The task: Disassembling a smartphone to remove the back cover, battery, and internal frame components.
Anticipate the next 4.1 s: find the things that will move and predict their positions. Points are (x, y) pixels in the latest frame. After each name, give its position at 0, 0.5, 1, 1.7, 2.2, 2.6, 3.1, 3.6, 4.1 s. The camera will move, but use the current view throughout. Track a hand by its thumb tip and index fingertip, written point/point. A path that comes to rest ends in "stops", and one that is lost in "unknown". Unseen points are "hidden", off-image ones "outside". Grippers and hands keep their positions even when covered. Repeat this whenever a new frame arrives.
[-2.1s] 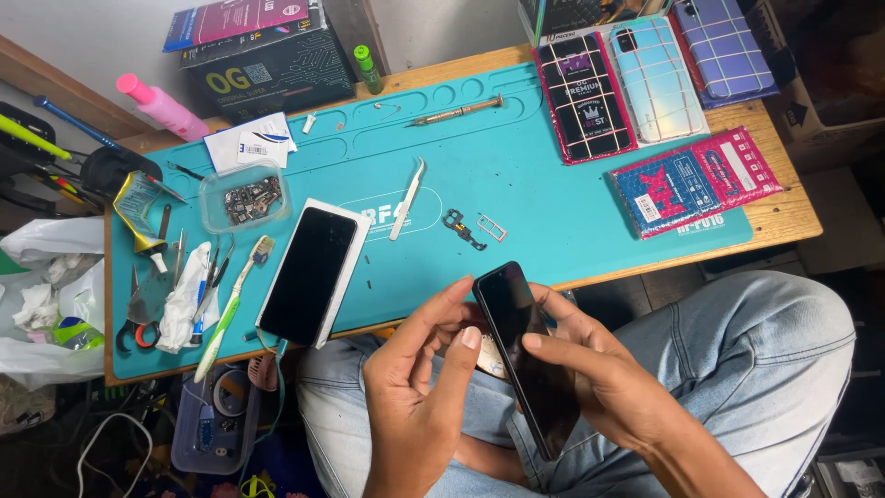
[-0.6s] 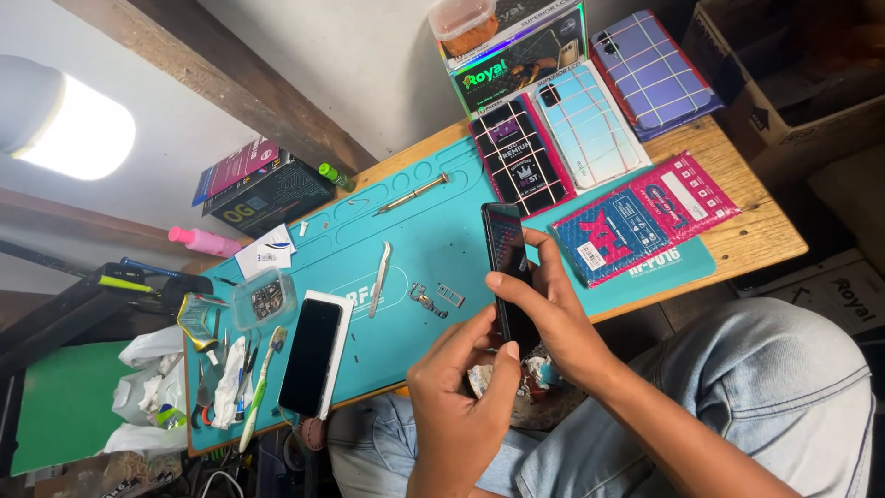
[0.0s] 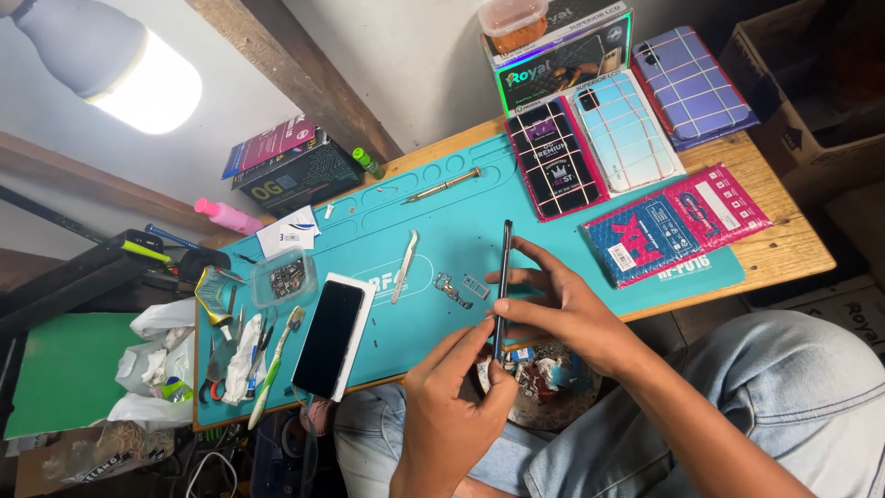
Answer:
smartphone body with screen and battery: (503, 288) (491, 294) (483, 290) (484, 299) (489, 298) (491, 303) (500, 268) (559, 285) (571, 279)
left hand: (490, 365)/(491, 318) (478, 369)/(480, 315) (467, 330)/(464, 279) (457, 299)/(464, 269) (447, 313)/(456, 290) (446, 327)/(463, 262) (458, 307)/(463, 268) (527, 358)/(536, 320) (531, 341)/(542, 326)
right hand: (499, 302)/(505, 238) (488, 315)/(494, 242) (478, 347)/(491, 242) (476, 361)/(483, 239) (480, 353)/(488, 241) (491, 340)/(482, 257) (530, 262)/(518, 235) (563, 233)/(570, 222) (578, 225)/(584, 220)

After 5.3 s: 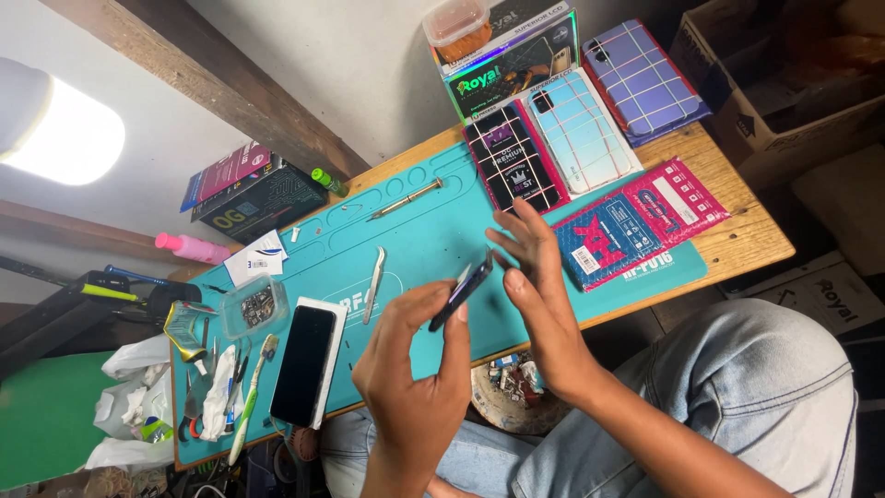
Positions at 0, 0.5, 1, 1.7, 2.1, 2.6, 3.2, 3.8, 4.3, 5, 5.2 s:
smartphone body with screen and battery: (463, 290) (460, 336) (463, 300) (471, 292) (469, 304) (466, 315) (467, 315) (455, 311) (483, 298) (616, 247) (612, 247)
dark phone back cover: (459, 296) (448, 332) (450, 299) (444, 294) (435, 304) (427, 270) (430, 269) (411, 305) (397, 334) (399, 371) (400, 372)
left hand: (456, 306)/(449, 299) (457, 367)/(446, 372) (447, 378)/(438, 344) (452, 357)/(440, 326) (452, 342)/(428, 309) (463, 288)/(467, 285) (465, 285)/(471, 283) (465, 308)/(446, 245) (390, 330)/(400, 326) (391, 363)/(399, 355) (391, 365)/(401, 355)
right hand: (514, 272)/(519, 203) (469, 299)/(465, 315) (454, 328)/(465, 227) (459, 313)/(476, 229) (448, 336)/(468, 238) (440, 357)/(460, 248) (443, 357)/(466, 248) (435, 361)/(451, 249) (472, 309)/(493, 236) (583, 250)/(615, 187) (583, 251)/(601, 190)

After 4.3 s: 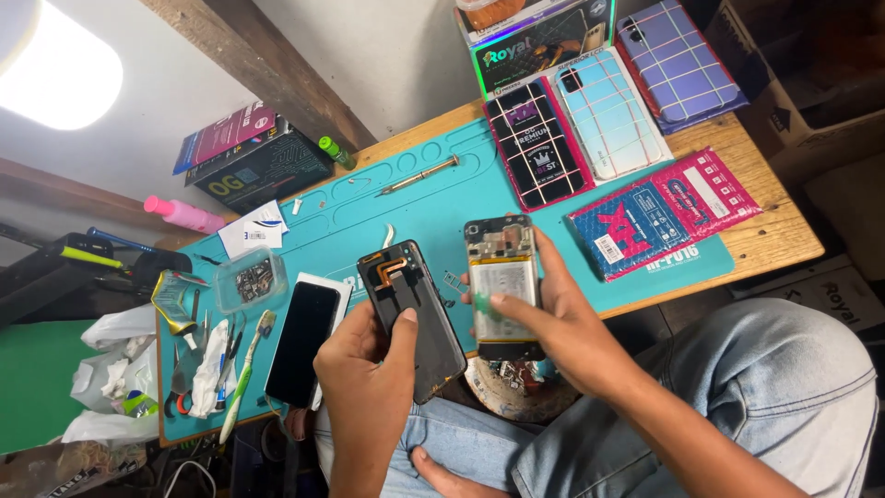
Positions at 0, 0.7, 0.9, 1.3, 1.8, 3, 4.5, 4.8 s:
smartphone body with screen and battery: (503, 285) (660, 237) (656, 237) (653, 227) (651, 236) stops
dark phone back cover: (412, 318) (409, 356) (410, 358) (418, 362) (414, 363) (402, 312) (411, 303) (412, 301)
left hand: (406, 313)/(416, 310) (401, 348)/(409, 339) (401, 350)/(411, 340) (410, 353)/(421, 343) (406, 362)/(412, 358) (410, 306)/(403, 289) (429, 303)/(408, 282) (431, 302)/(404, 277)
right hand: (496, 295)/(518, 220) (613, 240)/(649, 175) (612, 241)/(633, 178) (623, 243)/(618, 187) (481, 328)/(484, 269) (441, 323)/(442, 290) (447, 322)/(446, 298) (446, 320)/(446, 305)

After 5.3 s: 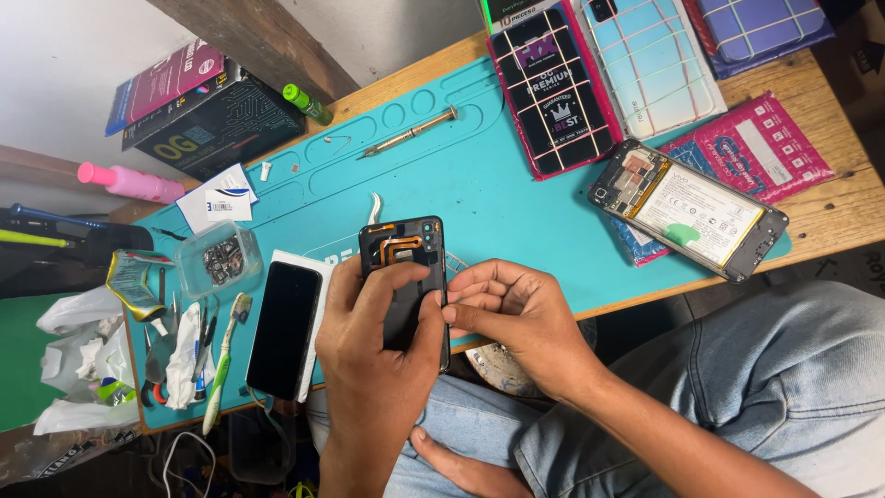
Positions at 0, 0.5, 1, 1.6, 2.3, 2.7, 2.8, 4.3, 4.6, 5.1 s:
dark phone back cover: (405, 293) (406, 291) (405, 296) (404, 295) (461, 238) (481, 233) (484, 232) (536, 208) (522, 213) (517, 217)
left hand: (424, 290)/(421, 272) (428, 289)/(441, 277) (428, 291)/(432, 278) (425, 297)/(433, 295) (327, 323)/(332, 317) (313, 412)/(334, 376) (434, 405)/(438, 379) (454, 431)/(448, 430) (449, 429)/(442, 425) (461, 432)/(451, 429)
right hand: (447, 312)/(449, 293) (450, 314)/(448, 294) (448, 313)/(446, 293) (445, 316)/(442, 276) (493, 259)/(520, 191) (503, 258)/(525, 192) (502, 260)/(521, 198) (543, 243)/(568, 172) (529, 248)/(554, 179) (525, 249)/(551, 181)

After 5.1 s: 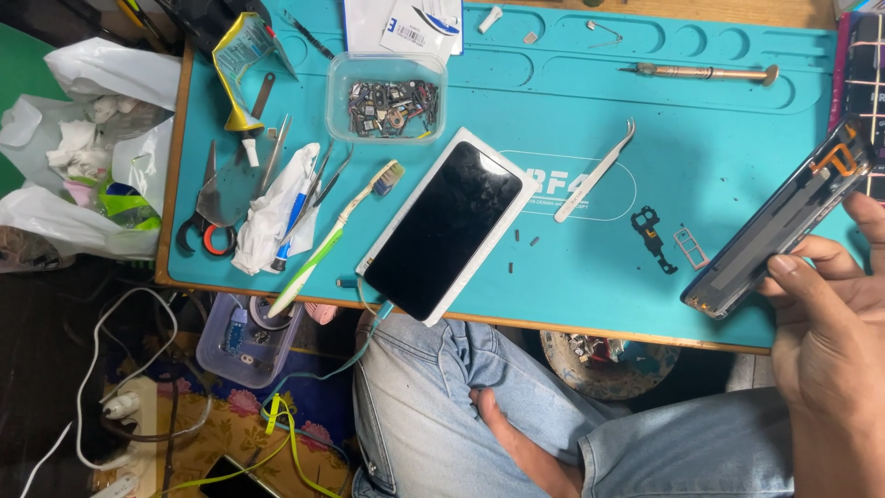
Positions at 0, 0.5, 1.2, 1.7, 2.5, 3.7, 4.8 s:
dark phone back cover: (776, 221) (774, 219) (757, 225) (722, 252) (747, 316) (761, 332) (766, 349)
left hand: (498, 400)/(478, 392) (497, 399)/(473, 392) (520, 233)/(523, 220) (573, 248)/(571, 252) (811, 272)/(862, 247) (761, 267)/(787, 229) (771, 273)/(766, 293)
right hand: (779, 260)/(852, 202) (778, 259)/(851, 199) (766, 265)/(840, 203) (764, 270)/(801, 207) (775, 284)/(787, 237) (780, 291)/(786, 233) (769, 298)/(773, 235)

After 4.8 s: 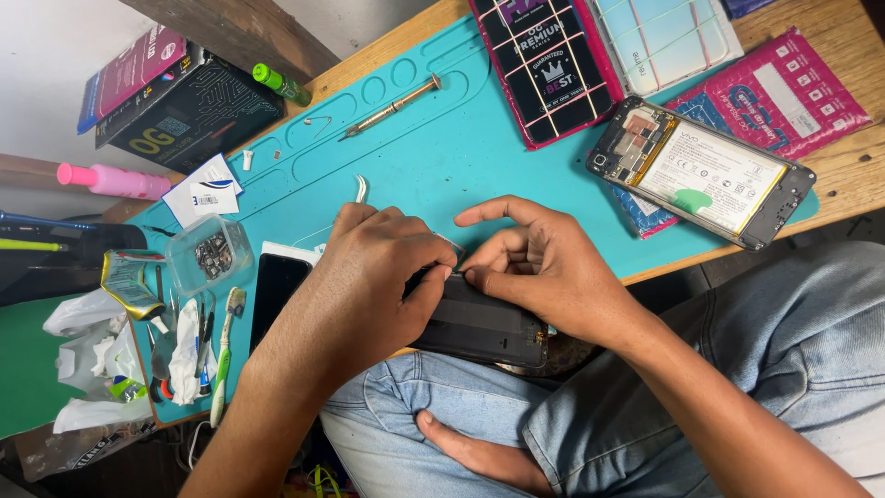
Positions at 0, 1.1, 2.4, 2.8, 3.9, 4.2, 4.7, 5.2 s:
smartphone body with screen and battery: (698, 173) (698, 173) (698, 173) (698, 173) (633, 242) (523, 316) (526, 318) (509, 322)
dark phone back cover: (477, 325) (415, 288) (429, 284) (422, 286) (396, 322) (401, 334) (391, 352) (446, 362)
left hand: (437, 268)/(448, 283) (441, 265)/(385, 181) (412, 328)/(457, 287) (398, 342)/(422, 277) (387, 396)/(387, 314) (391, 408)/(395, 321) (367, 402)/(395, 334) (469, 429)/(424, 349)
right hand: (471, 279)/(455, 226) (453, 310)/(446, 219) (452, 306)/(469, 195) (555, 247)/(581, 164) (599, 267)/(598, 191) (498, 329)/(492, 261) (508, 329)/(502, 262) (472, 331)/(457, 282)

